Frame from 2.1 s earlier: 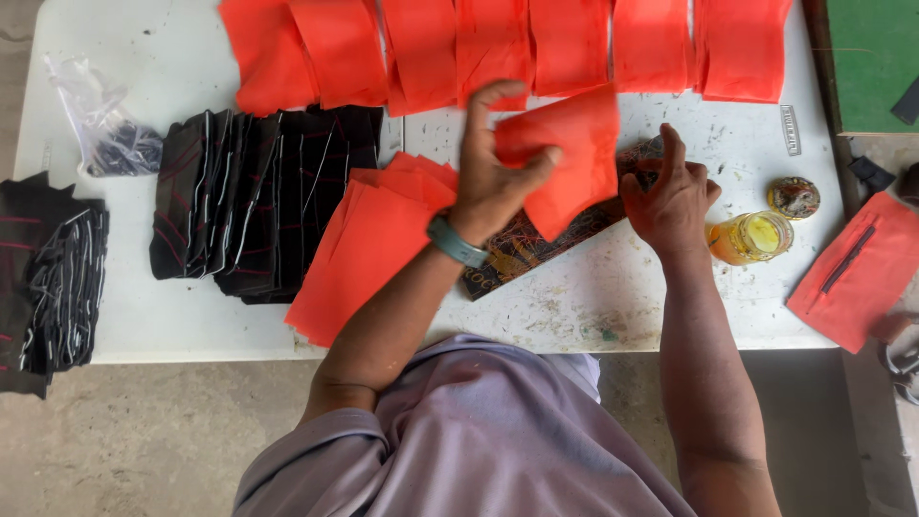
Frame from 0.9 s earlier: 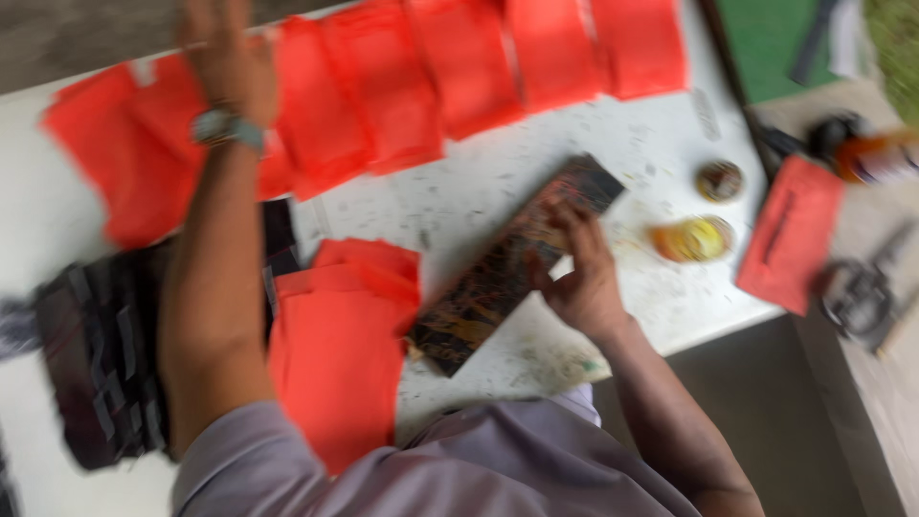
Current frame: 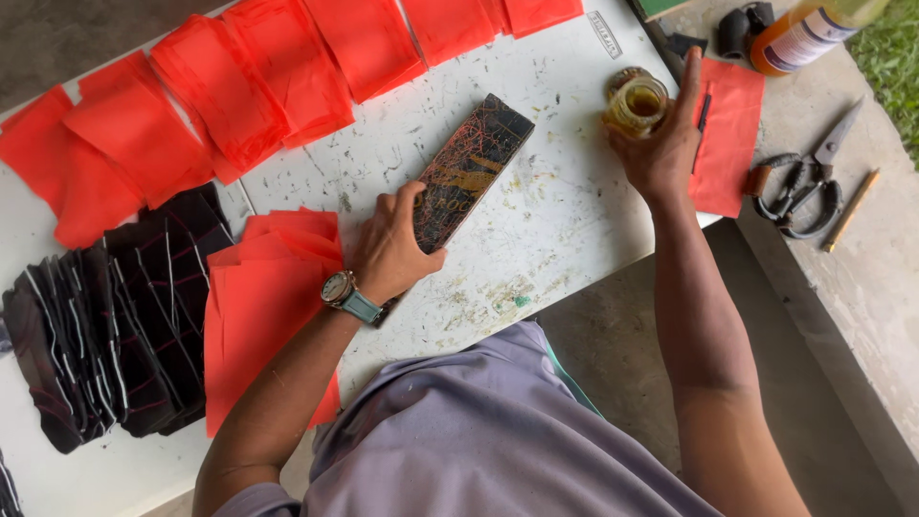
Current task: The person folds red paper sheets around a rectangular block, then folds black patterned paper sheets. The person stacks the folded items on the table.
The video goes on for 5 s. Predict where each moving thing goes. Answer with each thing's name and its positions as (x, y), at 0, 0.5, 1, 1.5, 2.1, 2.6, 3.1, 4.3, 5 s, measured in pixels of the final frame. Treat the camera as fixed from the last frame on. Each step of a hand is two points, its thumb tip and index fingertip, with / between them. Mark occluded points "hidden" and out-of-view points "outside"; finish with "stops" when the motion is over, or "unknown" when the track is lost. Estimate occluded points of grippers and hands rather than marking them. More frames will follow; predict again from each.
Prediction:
dark rectangular block: (442, 201) (489, 219) outside outside hidden hidden (600, 12) stops
stack of red fabric sheets: (269, 309) (269, 309) (269, 309) (269, 309) (252, 327) (254, 301) (305, 229) (895, 274) outside
left hand: (443, 254)/(417, 185) (467, 267)/(520, 206) (548, 203)/(558, 82) (359, 244)/(294, 178) (247, 349)/(212, 328) (342, 346)/(313, 313) (283, 260)/(278, 243) (727, 291)/(780, 124) (569, 296)/(567, 207)
right hand: (606, 132)/(700, 59) (610, 272)/(643, 144) (700, 40)/outside (667, 20)/outside (450, 205)/(455, 107) (299, 280)/(258, 203) (339, 242)/(285, 131) outside (866, 258)/outside

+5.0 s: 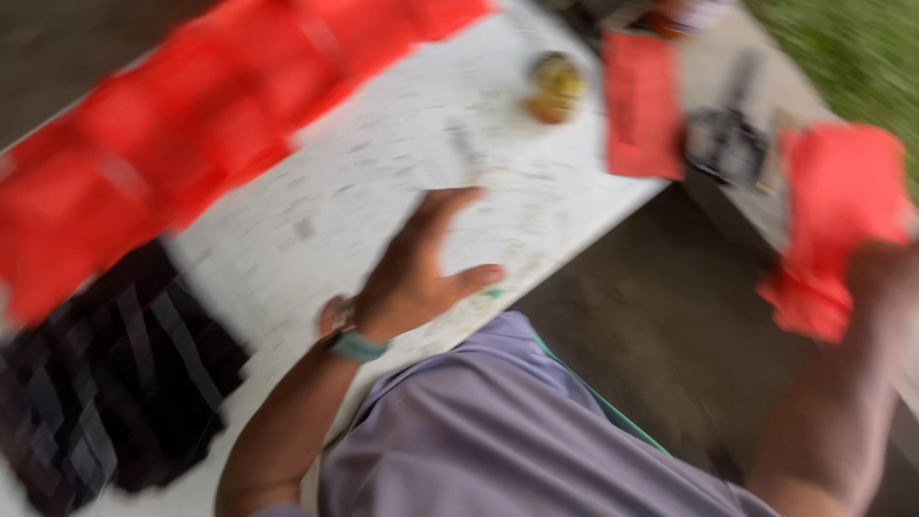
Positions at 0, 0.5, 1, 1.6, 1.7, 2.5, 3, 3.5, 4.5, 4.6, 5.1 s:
stack of red fabric sheets: (836, 223) hidden hidden hidden hidden hidden (725, 319) stops
stack of black stitched pieces: (115, 388) (115, 388) (115, 388) (97, 347) (91, 354) (183, 346) (349, 262) (365, 236) (360, 194) (352, 186) (359, 181)
left hand: (493, 276)/(473, 192) (376, 322)/(344, 270) (114, 386)/(76, 379) outside outside (106, 442)/(72, 425) (273, 317)/(223, 303) (298, 284)/(270, 255) (314, 255)/(277, 202) (322, 249)/(279, 194) (365, 263)/(343, 206)

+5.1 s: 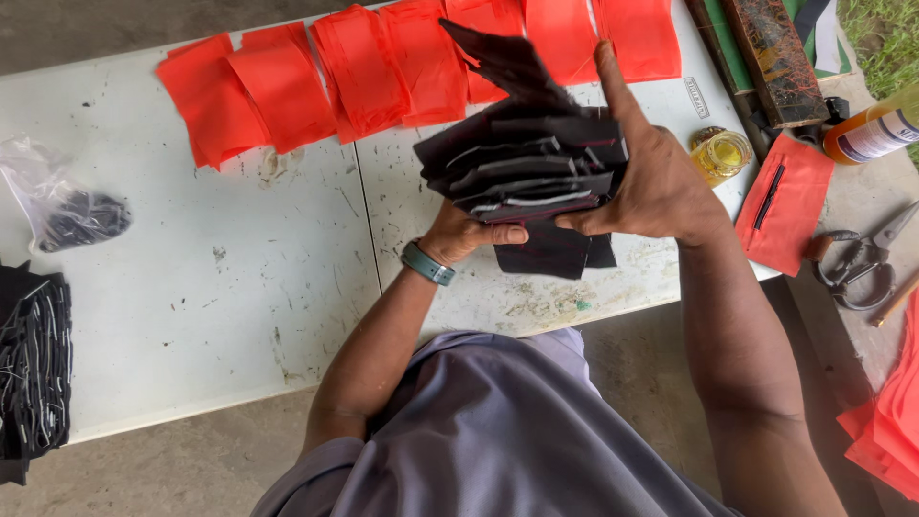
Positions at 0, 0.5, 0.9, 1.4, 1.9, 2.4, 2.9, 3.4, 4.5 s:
stack of black stitched pieces: (524, 165) (503, 255) (518, 258) (524, 172) (522, 170) (522, 177) (430, 197) (363, 198) (359, 204)
left hand: (514, 232)/(517, 177) (412, 223)/(441, 218) (471, 240)/(492, 206) (489, 189)/(480, 88) (487, 194)/(475, 95) (517, 180)/(469, 112) (414, 218)/(395, 136) (397, 261)/(360, 189) (385, 166)/(380, 162)
right hand: (565, 229)/(613, 57) (531, 297)/(533, 242) (545, 296)/(526, 272) (526, 267)/(538, 205) (536, 275)/(553, 204) (553, 234)/(633, 150) (464, 253)/(519, 154) (487, 233)/(515, 157) (705, 193)/(722, 153)

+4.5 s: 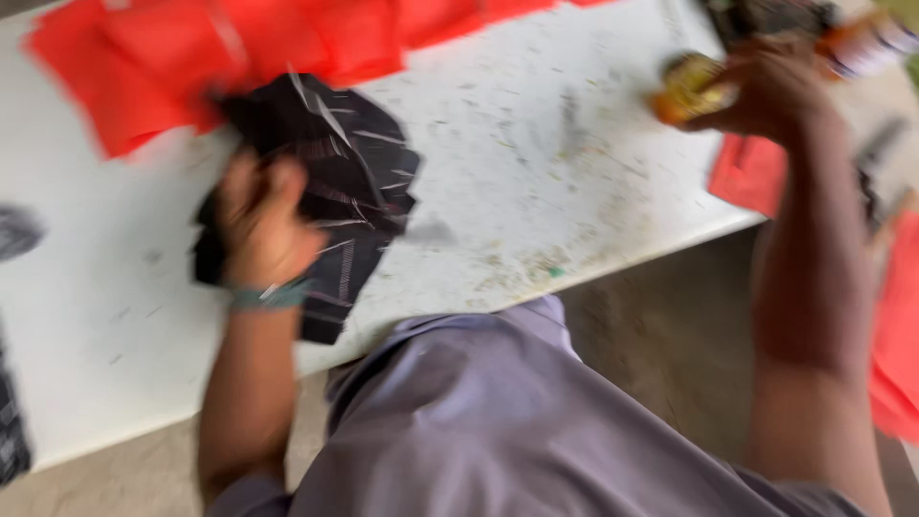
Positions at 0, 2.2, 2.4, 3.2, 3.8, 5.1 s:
single black stitched piece: (294, 129) (381, 143) (426, 153) (513, 186) (515, 183) (517, 180)
left hand: (298, 163)/(291, 159) (390, 127)/(468, 131) (414, 144)/(484, 119) (523, 179)/(540, 132) stops

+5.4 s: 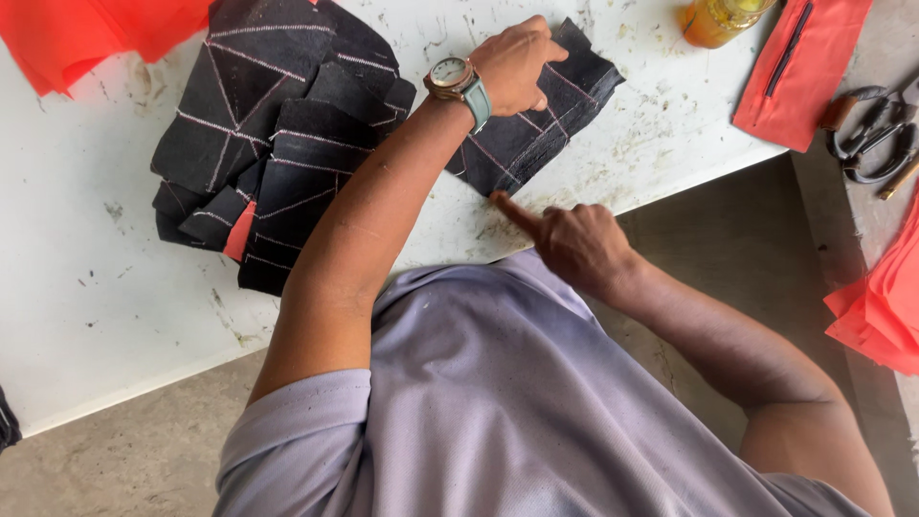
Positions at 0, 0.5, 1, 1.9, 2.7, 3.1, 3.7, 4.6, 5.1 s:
single black stitched piece: (534, 111) (532, 114) (530, 115) (542, 72) (543, 71) (548, 76) (532, 103) (544, 107) (555, 105)
left hand: (541, 104)/(560, 54) (545, 106)/(567, 52) (544, 96)/(562, 39) (539, 137)/(549, 96) (541, 133)/(551, 94) (543, 136)/(551, 107) (575, 146)/(552, 132) (526, 125)/(556, 97) (531, 127)/(556, 96)
right hand: (551, 214)/(505, 181) (645, 132)/(626, 71) (601, 166)/(584, 130) (778, 100)/(797, 38) (609, 225)/(582, 133) (602, 221)/(574, 168) (741, 89)/(773, 49) (649, 161)/(635, 70) (574, 212)/(589, 113)

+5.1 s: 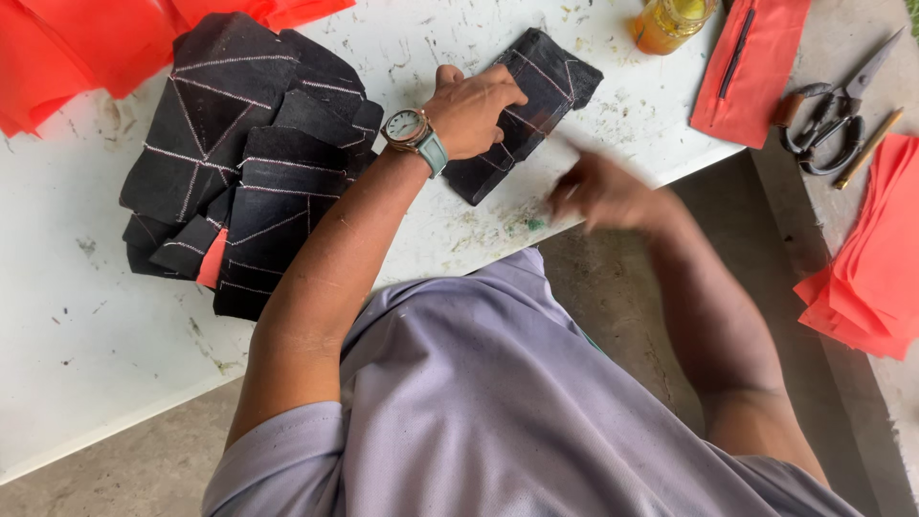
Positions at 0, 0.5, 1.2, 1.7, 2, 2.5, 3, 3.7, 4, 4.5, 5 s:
single black stitched piece: (517, 115) (518, 114) (523, 109) (528, 98) (528, 103) (530, 106) (527, 105) (514, 104) (501, 98) stops
left hand: (495, 137)/(518, 106) (497, 142)/(517, 115) (505, 132)/(516, 111) (503, 123)/(520, 100) (501, 126)/(519, 100) (500, 126)/(518, 103) (498, 122)/(517, 104) (513, 127)/(502, 106) (523, 127)/(499, 111) (516, 133)/(501, 109) (516, 133)/(499, 113)
right hand: (540, 219)/(549, 121) (596, 158)/(573, 90) (691, 75)/(703, 25) (722, 73)/(724, 26) (613, 167)/(605, 71) (542, 230)/(496, 163) (546, 198)/(507, 152) (641, 92)/(646, 69) (683, 56)/(694, 15) (582, 231)/(584, 136) (555, 252)/(538, 142)

